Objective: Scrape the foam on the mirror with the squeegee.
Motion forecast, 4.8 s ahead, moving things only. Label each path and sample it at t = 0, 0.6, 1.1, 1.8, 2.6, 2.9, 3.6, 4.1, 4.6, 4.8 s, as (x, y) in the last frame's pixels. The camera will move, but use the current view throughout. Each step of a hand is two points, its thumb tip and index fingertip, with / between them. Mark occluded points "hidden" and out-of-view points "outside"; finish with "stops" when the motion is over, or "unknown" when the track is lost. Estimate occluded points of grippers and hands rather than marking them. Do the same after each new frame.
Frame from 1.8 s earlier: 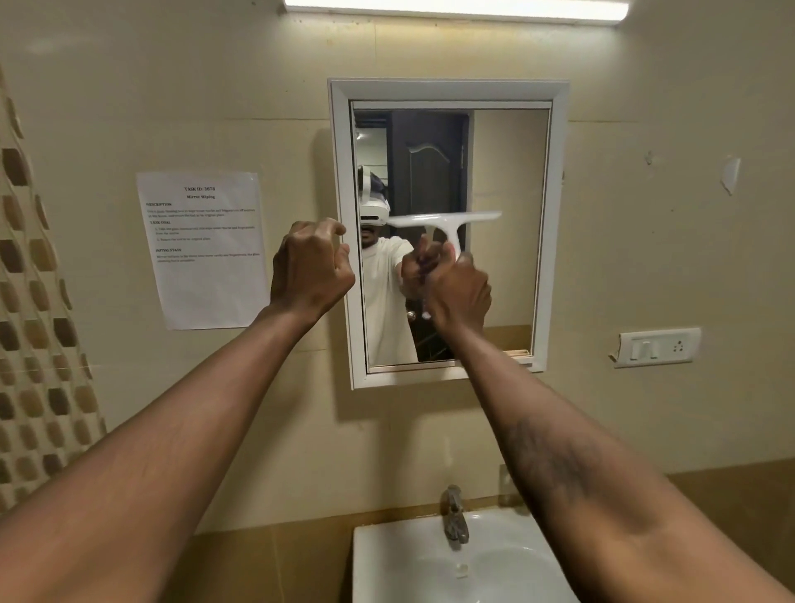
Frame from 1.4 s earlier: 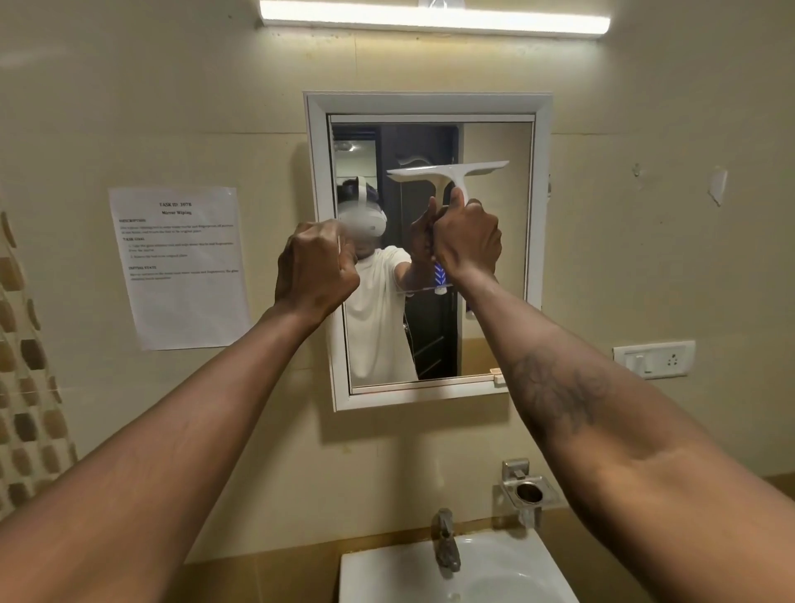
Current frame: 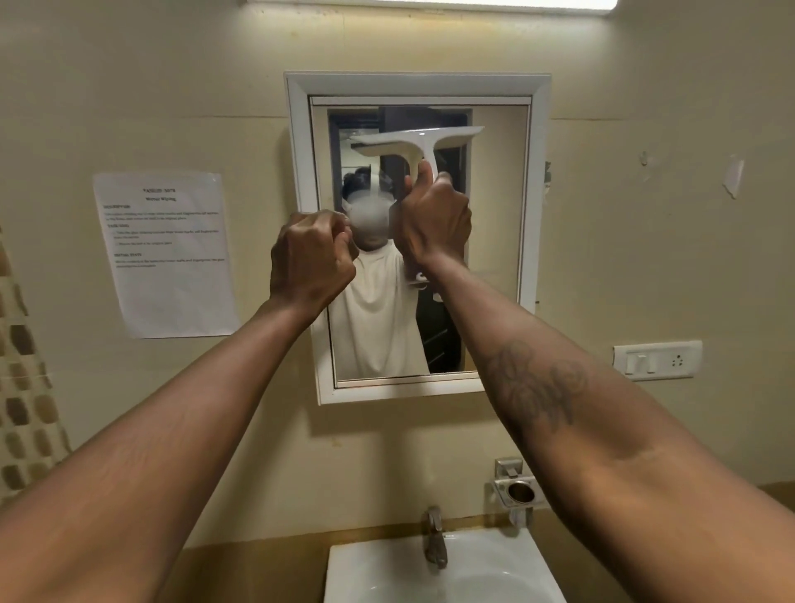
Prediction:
white squeegee with blue grip: (426, 152) (404, 256) (405, 299) (388, 286) (402, 270) (399, 264) (399, 341) (402, 397) (394, 294) (386, 234)
left hand: (341, 236)/(340, 231) (306, 255)/(305, 243) (306, 282)/(306, 268) (289, 306)/(294, 298) (300, 325)/(302, 314) (293, 324)/(297, 316) (299, 365)/(303, 356) (308, 387)/(310, 373) (299, 355)/(300, 341) (294, 327)/(295, 314)
right hand: (427, 165)/(420, 192) (395, 278)/(407, 284) (398, 311)/(409, 316) (377, 301)/(385, 314) (389, 282)/(398, 297) (385, 284)/(396, 298) (397, 363)/(403, 380) (398, 415)/(400, 435) (393, 310)/(391, 329) (377, 247)/(380, 269)

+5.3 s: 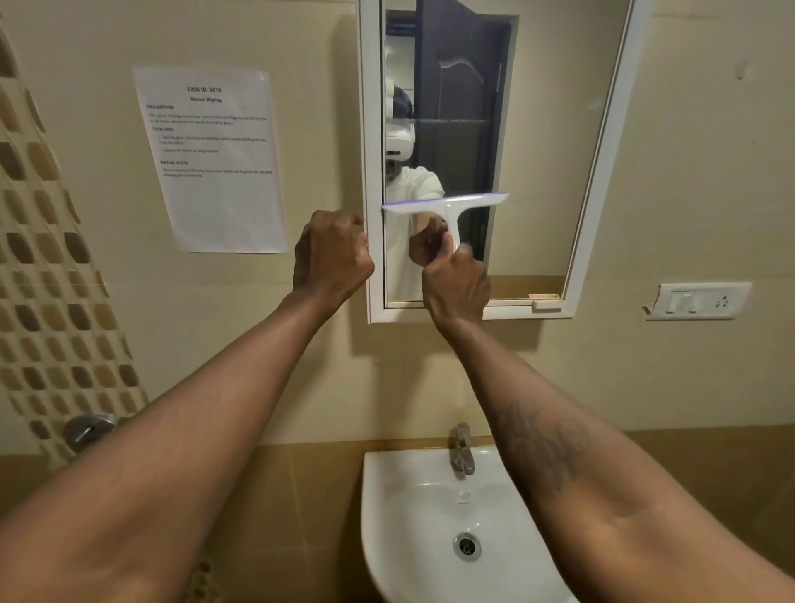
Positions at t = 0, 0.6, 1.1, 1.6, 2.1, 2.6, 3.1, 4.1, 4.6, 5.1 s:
white squeegee with blue grip: (451, 220) (452, 288) (470, 70) (468, 13) (453, 139) (447, 236) (444, 311) (466, 47) (469, 115) (476, 234)
left hand: (356, 239)/(357, 228) (365, 250)/(364, 233) (371, 170)/(368, 148) (361, 142)/(359, 121) (364, 173)/(364, 154) (362, 223)/(362, 207) (372, 263)/(371, 245) (377, 168)/(374, 150) (395, 173)/(400, 160) (399, 195)/(406, 184)
right hand: (445, 245)/(448, 264) (454, 295)/(446, 317) (468, 82)/(458, 120) (465, 29)/(453, 74) (444, 156)/(442, 185) (444, 257)/(443, 279) (441, 326)/(438, 344) (466, 65)/(451, 85) (457, 149)/(455, 164) (474, 252)/(469, 263)

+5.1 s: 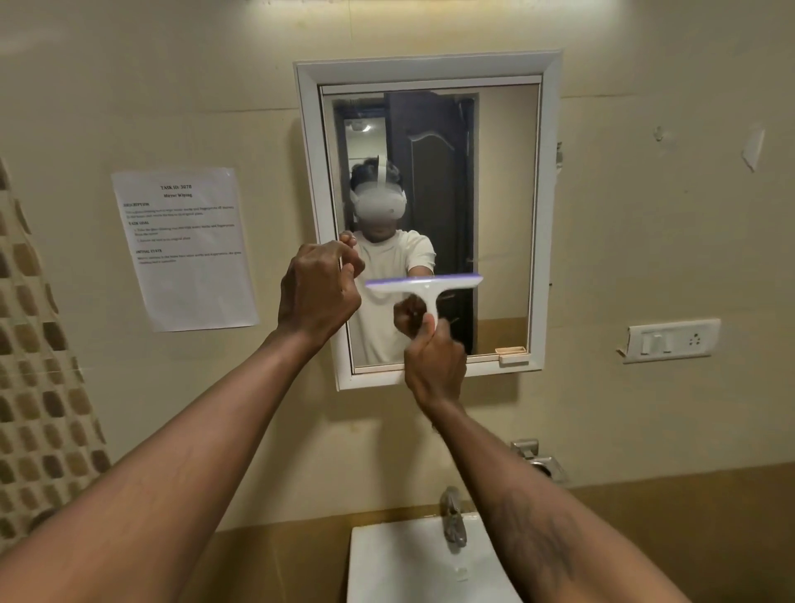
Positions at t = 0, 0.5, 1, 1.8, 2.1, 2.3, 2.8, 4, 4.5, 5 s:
white squeegee with blue grip: (429, 298) (482, 134) (484, 216) (497, 176) (490, 166) (481, 165) (483, 211) (485, 315) (485, 372) (488, 368)
left hand: (346, 271)/(352, 261) (411, 204)/(407, 187) (442, 230)/(439, 220) (439, 252)/(436, 245) (438, 253)/(437, 245) (436, 253)/(433, 245) (433, 270)/(433, 263) (423, 316)/(421, 304) (431, 335)/(427, 321) (434, 338)/(429, 323)
right hand: (427, 317)/(427, 326) (485, 144)/(474, 168) (480, 232)/(477, 252) (494, 187)/(485, 208) (489, 181)/(481, 199) (477, 182)/(469, 200) (481, 226)/(468, 246) (487, 330)/(477, 348) (487, 383)/(476, 402) (494, 364)/(487, 381)

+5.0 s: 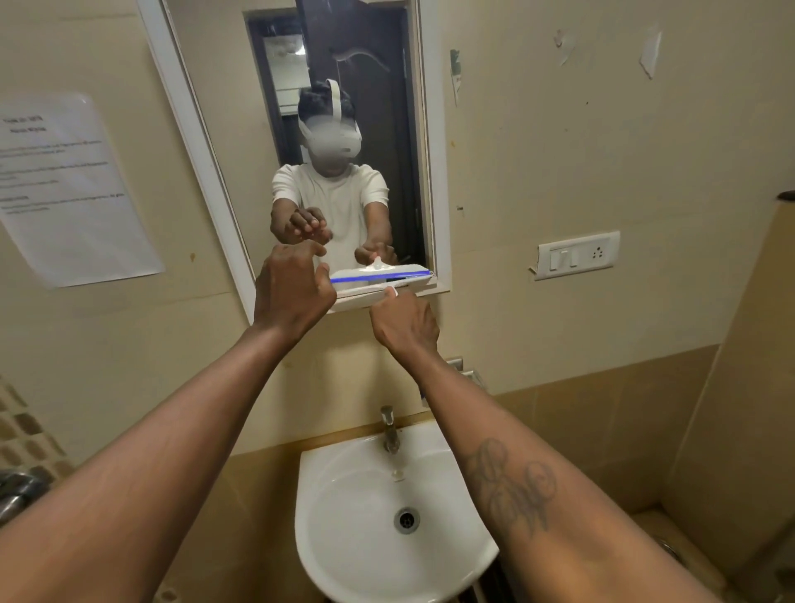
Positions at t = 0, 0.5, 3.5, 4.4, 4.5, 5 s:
white squeegee with blue grip: (389, 292) (325, 188) (224, 77) (207, 76) (217, 68) (244, 28)
left hand: (323, 265)/(320, 251) (218, 192)/(215, 183) (67, 74)/(77, 71) (62, 65)/(70, 56) (67, 63)/(74, 53) (81, 69)/(90, 64)
right hand: (392, 287)/(392, 304) (321, 175)/(355, 199) (180, 60)/(181, 74) (193, 81)/(181, 101) (210, 69)/(197, 89) (241, 23)/(245, 58)

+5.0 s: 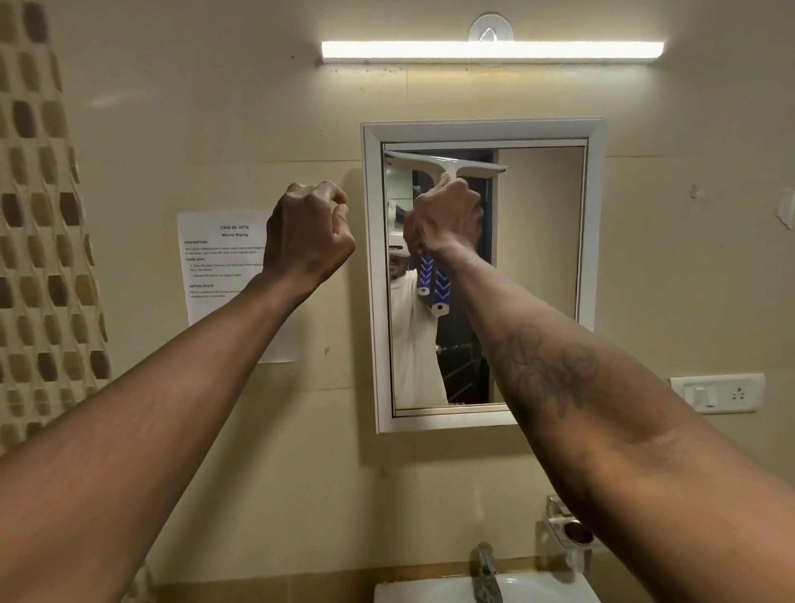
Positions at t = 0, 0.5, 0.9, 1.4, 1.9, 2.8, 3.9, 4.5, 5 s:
white squeegee with blue grip: (448, 179) (449, 200) (451, 240) (451, 315) (452, 382) (487, 258) (474, 207) (475, 303) (467, 371)
left hand: (337, 206)/(340, 202) (353, 232)/(357, 226) (352, 251)/(355, 242) (355, 282)/(359, 278) (357, 325)/(360, 319) (400, 323)/(398, 312) (393, 277)/(390, 270) (398, 312)/(403, 305) (397, 353)/(398, 342)
right hand: (450, 176)/(439, 199) (445, 207)/(446, 222) (440, 249)/(448, 266) (447, 329)/(460, 334) (450, 407)/(455, 414) (477, 271)/(480, 280) (470, 216)/(464, 229) (470, 312)/(472, 323) (463, 381)/(464, 395)

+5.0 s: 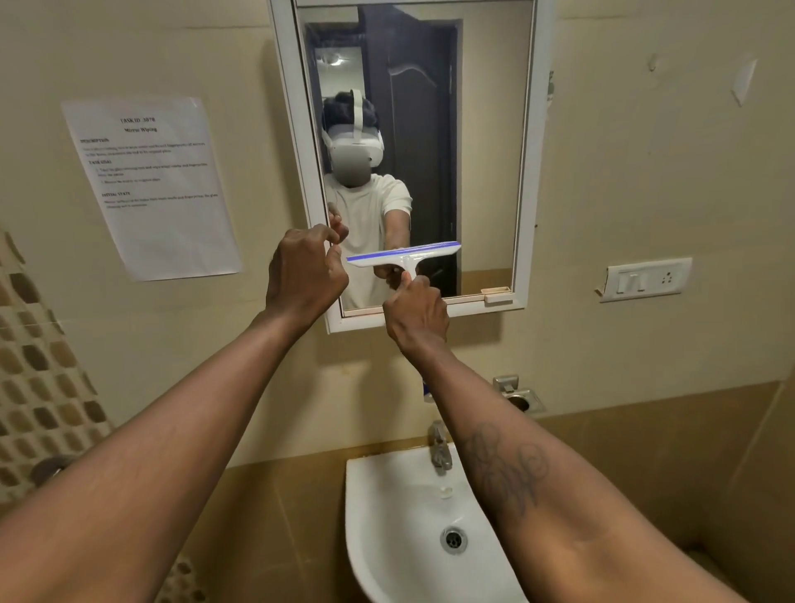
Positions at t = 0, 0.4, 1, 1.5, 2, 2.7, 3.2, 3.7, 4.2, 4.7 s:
white squeegee with blue grip: (409, 266) (408, 292) (406, 315) (408, 341) (399, 308) (414, 353) (481, 366) (478, 315) (444, 173) (414, 57)
left hand: (331, 250)/(333, 239) (330, 266)/(330, 255) (330, 285)/(331, 274) (311, 296)/(316, 288) (298, 292)/(301, 282) (324, 326)/(327, 314) (415, 355)/(408, 333) (406, 297)/(402, 279) (371, 171)/(368, 154) (334, 102)/(330, 91)
right hand: (405, 276)/(407, 290) (405, 301)/(407, 316) (402, 328)/(401, 336) (402, 341)/(403, 351) (398, 318)/(398, 331) (418, 355)/(420, 373) (480, 370)/(487, 386) (485, 319)/(483, 330) (449, 186)/(448, 195) (415, 64)/(414, 83)

